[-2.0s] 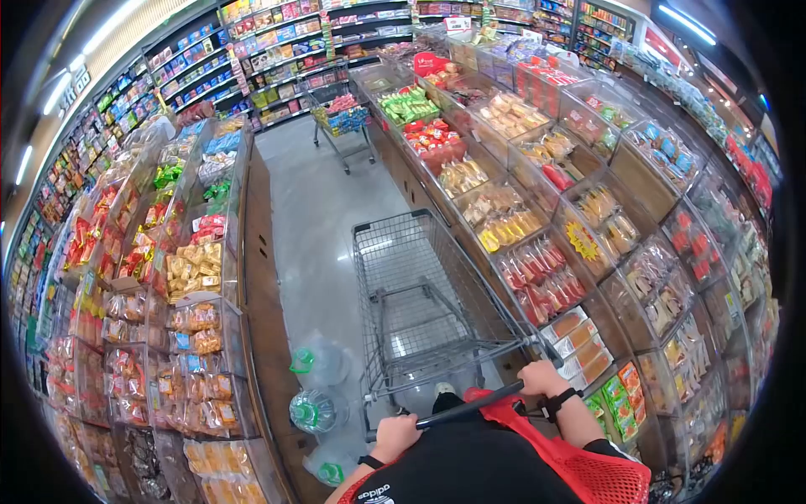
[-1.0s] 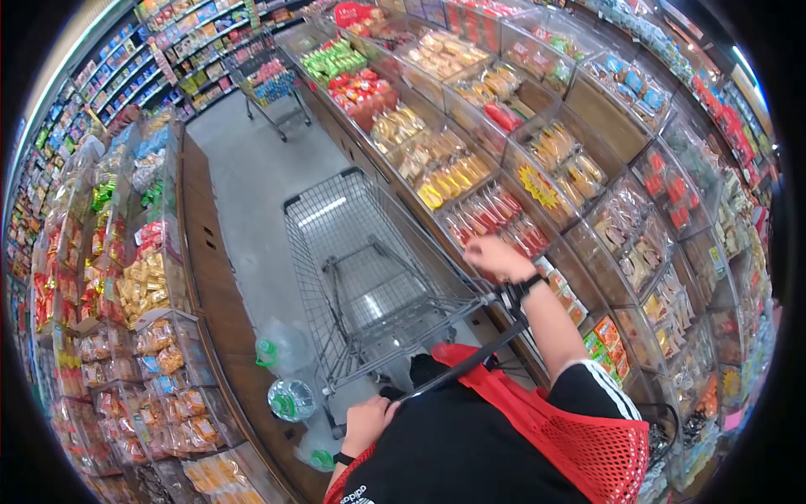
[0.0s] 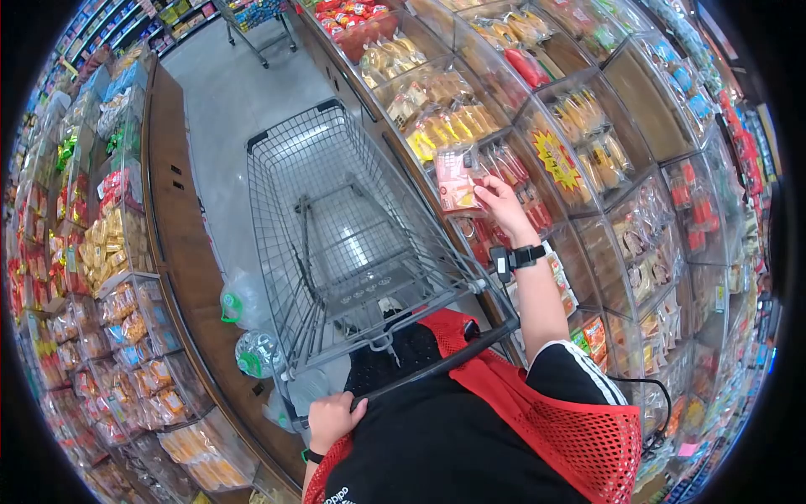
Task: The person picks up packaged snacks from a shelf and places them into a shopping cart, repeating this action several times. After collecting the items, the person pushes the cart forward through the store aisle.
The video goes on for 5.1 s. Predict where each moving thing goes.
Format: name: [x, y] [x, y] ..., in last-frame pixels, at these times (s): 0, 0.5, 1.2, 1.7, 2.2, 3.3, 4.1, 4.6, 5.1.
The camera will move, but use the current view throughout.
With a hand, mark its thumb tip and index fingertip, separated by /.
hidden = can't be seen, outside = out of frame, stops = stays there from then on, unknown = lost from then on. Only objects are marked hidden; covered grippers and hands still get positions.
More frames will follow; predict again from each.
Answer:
grey wire shopping cart: [350, 246] [336, 245] [323, 236] [345, 232] [335, 241] [328, 240] [341, 248] [342, 255] [335, 263]
red and pink snack packet: [458, 181] [398, 229] [383, 241] stops
red and pink snack packet: hidden hidden hidden hidden [456, 186] [382, 180] [367, 235] stops
left hand: [364, 402]/[348, 407] [371, 406]/[353, 403] [368, 401]/[344, 400] [372, 405]/[350, 403] [373, 403]/[349, 401] [347, 387]/[338, 392] stops
right hand: [477, 188]/[476, 189] [409, 220]/[412, 222] [395, 243]/[396, 246] [413, 173]/[411, 177] [446, 192]/[454, 169] [385, 176]/[394, 149] [481, 263]/[482, 242] [478, 298]/[489, 272] [476, 300]/[487, 273]

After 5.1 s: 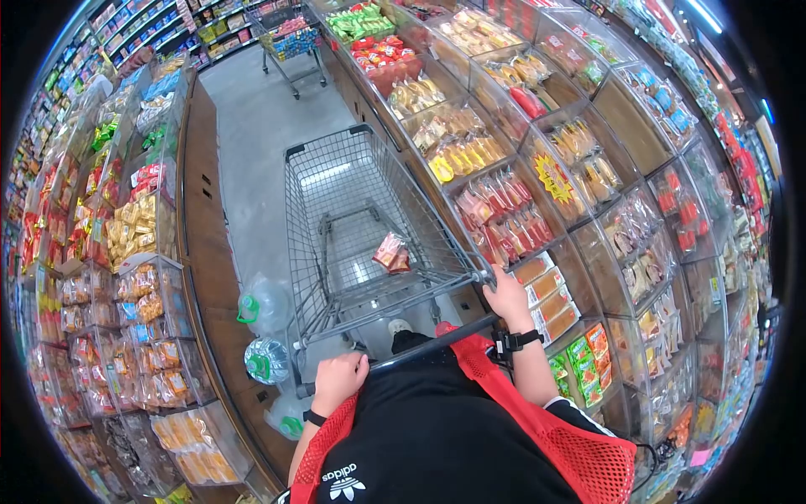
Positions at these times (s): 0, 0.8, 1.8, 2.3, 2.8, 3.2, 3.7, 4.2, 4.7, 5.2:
grey wire shopping cart: [368, 246] [382, 233] [383, 231] [362, 224] [335, 213] [336, 212] [336, 214] [360, 209] [369, 210] [353, 231]
pair of red snack packets: hidden [486, 237] [504, 222] [421, 191] [390, 252] [396, 250] stops
right hand: [485, 288]/[495, 267] [482, 249]/[478, 231] [519, 215]/[523, 216] [441, 173]/[435, 167] [395, 239]/[395, 239] [403, 238]/[403, 236] [401, 254]/[398, 254] [388, 195]/[387, 197] [473, 208]/[481, 199] [488, 200]/[496, 195]

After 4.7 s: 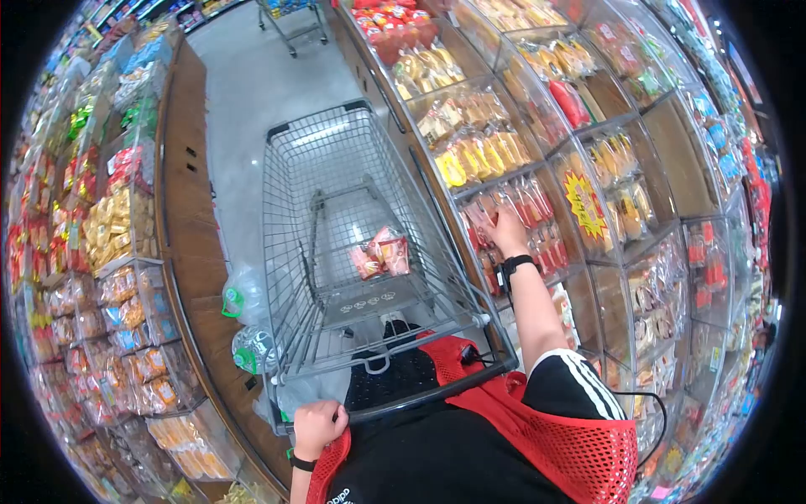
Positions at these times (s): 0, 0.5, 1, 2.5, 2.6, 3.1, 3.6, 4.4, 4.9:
grey wire shopping cart: [356, 242] [334, 277] [345, 307] [337, 238] [344, 243] [356, 248] [303, 291] [307, 285] [316, 245]
red and pink snack packet: [486, 217] [497, 218] [369, 355] [375, 253] stops
red and pink snack packet: hidden hidden hidden hidden hidden [504, 251] [525, 241] [408, 227] [401, 254]
left hand: [341, 409]/[336, 413] [347, 410]/[337, 410] [372, 414]/[361, 382] [325, 409]/[320, 417] [324, 409]/[319, 417] [324, 408]/[319, 418] [323, 411]/[318, 418] [311, 403]/[308, 412] [309, 401]/[305, 411]
right hand: [485, 222]/[496, 212] [508, 235]/[517, 229] [394, 417]/[395, 391] [404, 241]/[405, 242] [415, 214]/[409, 210] [503, 268]/[512, 260] [521, 254]/[530, 243] [400, 252]/[405, 226] [390, 252]/[397, 246]

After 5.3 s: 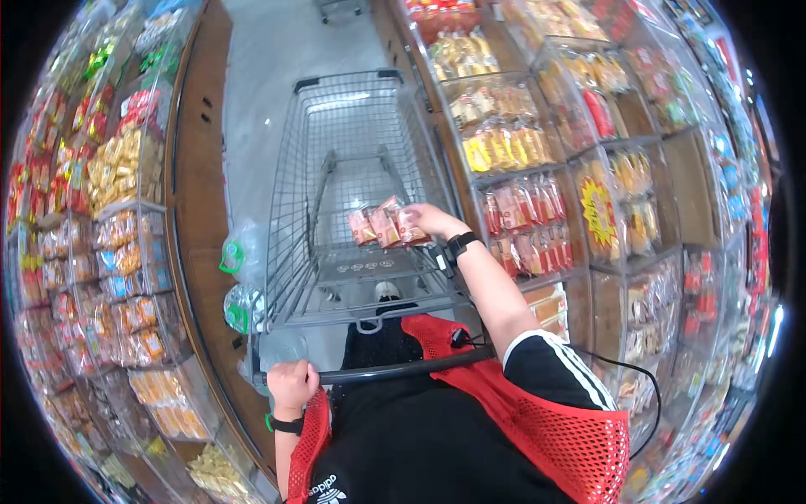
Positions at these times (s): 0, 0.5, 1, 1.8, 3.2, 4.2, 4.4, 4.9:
grey wire shopping cart: [359, 212] [379, 216] [374, 208] [354, 222] [315, 193] [374, 208] [376, 199] [371, 195]
red and pink snack packet: hidden [516, 211] [518, 205] [425, 183] [316, 228] stops
pair of red snack packets: hidden hidden hidden hidden hidden [545, 230] [541, 212] [540, 207]
left hand: [310, 366]/[305, 375] [309, 366]/[303, 376] [310, 365]/[305, 375] [309, 366]/[304, 377] [289, 356]/[288, 361] stops
right hand: [408, 224]/[401, 216] [521, 223]/[533, 208] [505, 218]/[517, 206] [430, 202]/[431, 186] [343, 228]/[351, 227] [546, 233]/[550, 220] [540, 216]/[549, 202] [528, 211]/[539, 200]

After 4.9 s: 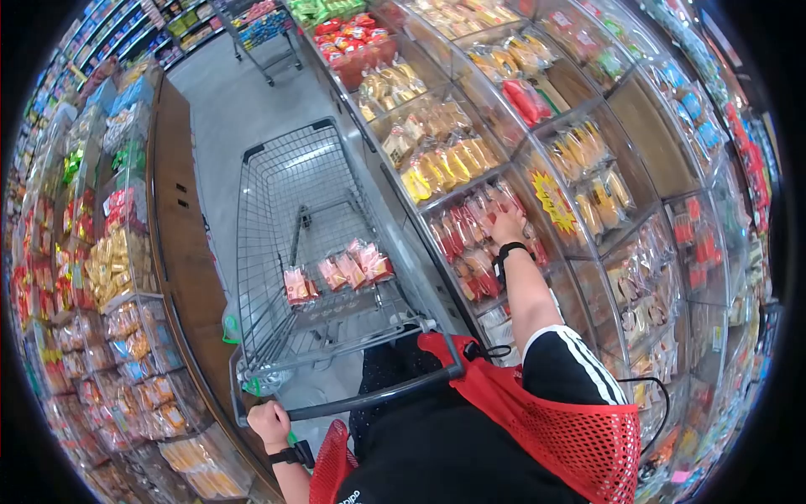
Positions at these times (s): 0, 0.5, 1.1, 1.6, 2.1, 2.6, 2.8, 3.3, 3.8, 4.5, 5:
grey wire shopping cart: [321, 252] [283, 284] [253, 288] [265, 275] [274, 271] [277, 266] [288, 262] [318, 249] [322, 248] [274, 273] [255, 282]
pair of red snack packets: [496, 214] [515, 205] [298, 271] [295, 281] [317, 252] [320, 275] stops
red and pink snack packet: hidden hidden hidden hidden [505, 203] [505, 203] [505, 203] [505, 203] [500, 203] [297, 244] [282, 265]
right hand: [485, 222]/[494, 207] [512, 233]/[524, 221] [304, 275]/[306, 277] [293, 286]/[299, 290] [321, 260]/[324, 259] [330, 273]/[339, 270] [344, 256]/[353, 253] [502, 233]/[504, 222] [497, 212]/[507, 207] [298, 252]/[304, 248] [299, 287]/[305, 278]

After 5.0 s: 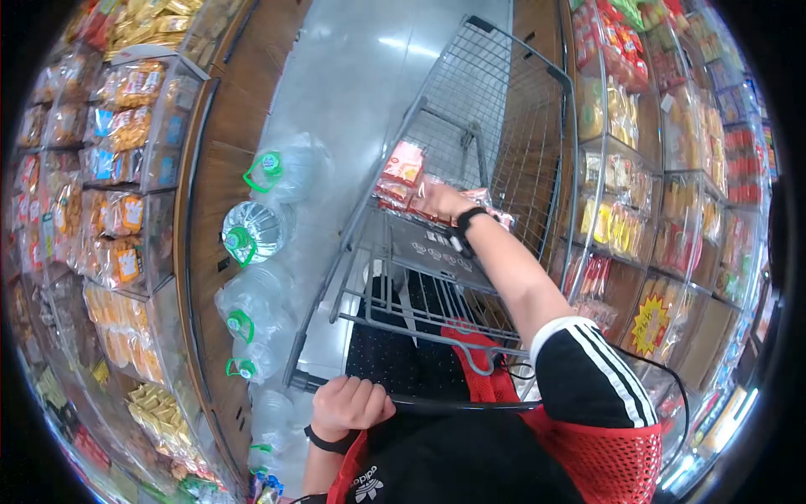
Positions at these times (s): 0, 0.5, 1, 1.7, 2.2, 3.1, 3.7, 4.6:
grey wire shopping cart: [451, 195] [458, 273] [469, 329] [500, 328] [527, 303] [548, 288] [534, 283] [522, 214]
left hand: [381, 389]/[367, 402] [384, 396]/[367, 406] [389, 393]/[372, 397] [389, 393]/[376, 391] [386, 392]/[370, 396] [383, 388]/[368, 392] [382, 389]/[374, 390] [374, 377]/[364, 384]
right hand: [418, 202]/[424, 194] [581, 279]/[574, 267] [552, 346]/[549, 329] unknown

